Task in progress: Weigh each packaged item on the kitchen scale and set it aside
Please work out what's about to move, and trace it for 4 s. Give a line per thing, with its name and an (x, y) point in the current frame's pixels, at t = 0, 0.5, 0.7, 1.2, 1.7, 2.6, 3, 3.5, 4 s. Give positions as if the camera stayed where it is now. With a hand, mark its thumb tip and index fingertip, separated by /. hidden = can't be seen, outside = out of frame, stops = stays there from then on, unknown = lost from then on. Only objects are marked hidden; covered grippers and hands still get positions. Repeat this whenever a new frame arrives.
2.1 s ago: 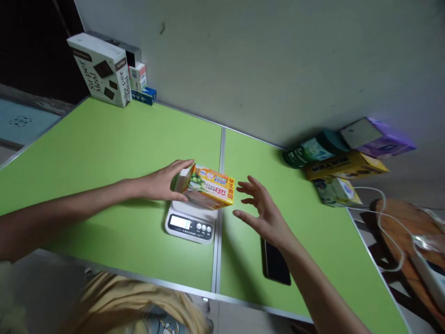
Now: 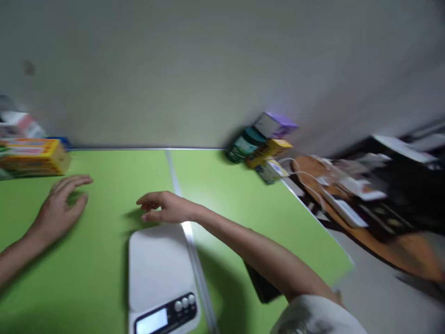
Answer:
yellow and white soap box: (274, 169) (274, 169) (274, 169) (280, 172) (212, 236) (167, 261) (164, 265) (53, 168) (22, 147)
left hand: (93, 194)/(98, 181) (262, 215)/(262, 204) (265, 205)/(265, 193) (263, 196)/(267, 189) (200, 256)/(199, 219) (139, 293)/(140, 244) (146, 285)/(152, 243) (53, 200)/(14, 177) (62, 183)/(17, 161)
right hand: (141, 218)/(135, 203) (266, 206)/(260, 200) (278, 186)/(285, 181) (285, 174)/(300, 173) (239, 254)/(231, 223) (190, 274)/(184, 240) (181, 270)/(170, 246) (70, 180)/(74, 162) (43, 153)/(43, 142)

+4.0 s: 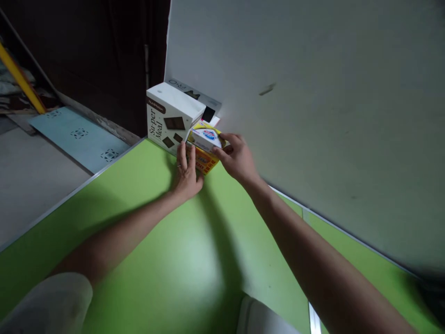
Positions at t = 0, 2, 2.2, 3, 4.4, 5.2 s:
blue and white soap box: hidden outside outside outside (217, 129) (214, 123)
left hand: (199, 175)/(194, 146) outside outside outside (201, 172)/(206, 151) (228, 261)/(249, 268)
right hand: (214, 150)/(216, 139) outside outside outside (220, 141)/(226, 133) (289, 316)/(270, 299)

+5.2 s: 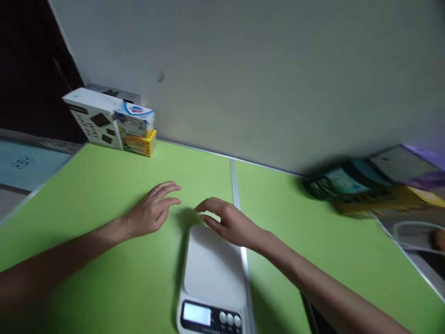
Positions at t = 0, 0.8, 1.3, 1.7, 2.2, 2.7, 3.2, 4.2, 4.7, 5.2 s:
purple tissue pack: (410, 168) (410, 168) (410, 168) outside (374, 189) (227, 264) (227, 260) (137, 115) (119, 100) (104, 88)
left hand: (166, 205)/(181, 204) (344, 277)/(345, 279) (360, 252)/(369, 244) (350, 240)/(360, 236) (331, 229)/(325, 204) (203, 252)/(200, 229) (189, 278)/(180, 235) (124, 157)/(107, 129) (119, 118)/(103, 103) (119, 122)/(102, 104)
right hand: (201, 217)/(193, 214) (356, 278)/(339, 263) outside/(435, 185) outside (420, 221)/(406, 218) (264, 260)/(246, 241) (258, 317)/(258, 240) (146, 136)/(163, 100) unknown

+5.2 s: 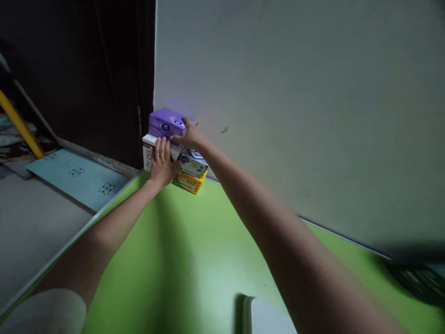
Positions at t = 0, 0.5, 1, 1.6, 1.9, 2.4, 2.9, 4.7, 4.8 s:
purple tissue pack: (186, 138) (173, 126) stops
dark green lidded tub: (421, 280) (421, 280) (421, 280) outside outside outside outside (148, 168) (148, 169)
left hand: (179, 159)/(168, 141) (286, 287)/(299, 280) outside outside outside outside/(358, 315) outside/(290, 304) (146, 167)/(130, 155) (174, 208)/(166, 186)

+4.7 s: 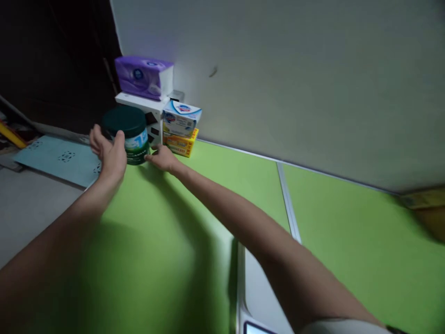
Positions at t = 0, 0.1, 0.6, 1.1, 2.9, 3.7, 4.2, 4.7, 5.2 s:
yellow WATER carton: (428, 215) (428, 215) (428, 215) (428, 215) (285, 245) (239, 164) (168, 146) (166, 144) (163, 141)
left hand: (122, 131)/(102, 121) (161, 170)/(148, 148) outside/(389, 296) outside/(433, 258) outside/(281, 230) (198, 208)/(183, 177) (158, 176)/(134, 154) (155, 176)/(135, 155) (303, 305)/(341, 290)
right hand: (141, 159)/(147, 150) (165, 173)/(165, 167) outside outside outside/(377, 306) (238, 207)/(242, 164) (160, 164)/(175, 135) unknown

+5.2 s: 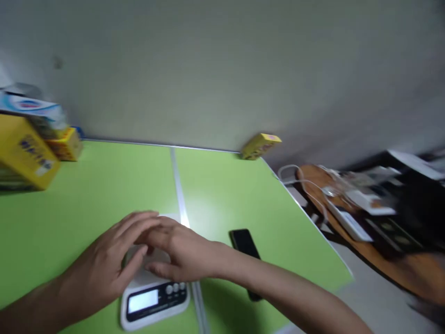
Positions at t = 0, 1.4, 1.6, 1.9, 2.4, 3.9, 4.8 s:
yellow puff snack box: (260, 146) (262, 145) (253, 150) (253, 173) (178, 230) outside outside
left hand: (144, 247)/(162, 223) (239, 184)/(241, 181) (233, 183)/(241, 182) (214, 190)/(221, 170) (146, 252)/(143, 215) outside outside
right hand: (148, 269)/(141, 256) (253, 157)/(257, 152) (247, 161)/(250, 158) (241, 192)/(242, 185) (179, 254)/(176, 219) outside (12, 227)/(4, 218)

